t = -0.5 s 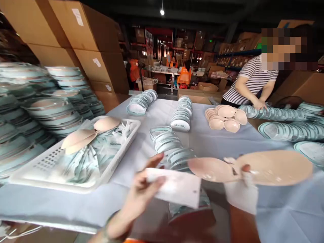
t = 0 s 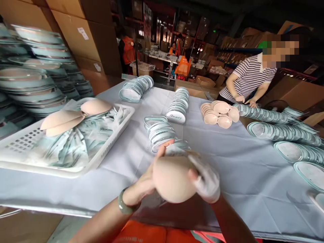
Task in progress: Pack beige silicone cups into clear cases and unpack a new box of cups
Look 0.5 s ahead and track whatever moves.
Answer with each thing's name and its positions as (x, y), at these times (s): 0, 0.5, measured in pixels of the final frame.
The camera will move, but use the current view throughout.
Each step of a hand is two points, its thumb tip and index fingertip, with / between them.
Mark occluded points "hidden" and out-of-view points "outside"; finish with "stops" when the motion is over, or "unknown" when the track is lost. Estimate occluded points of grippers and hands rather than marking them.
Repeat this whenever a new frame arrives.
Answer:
pair of beige silicone cups: (175, 178) (191, 186)
left hand: (174, 169)/(171, 141) (165, 198)/(171, 180)
right hand: (189, 171)/(187, 160) (195, 184)/(193, 188)

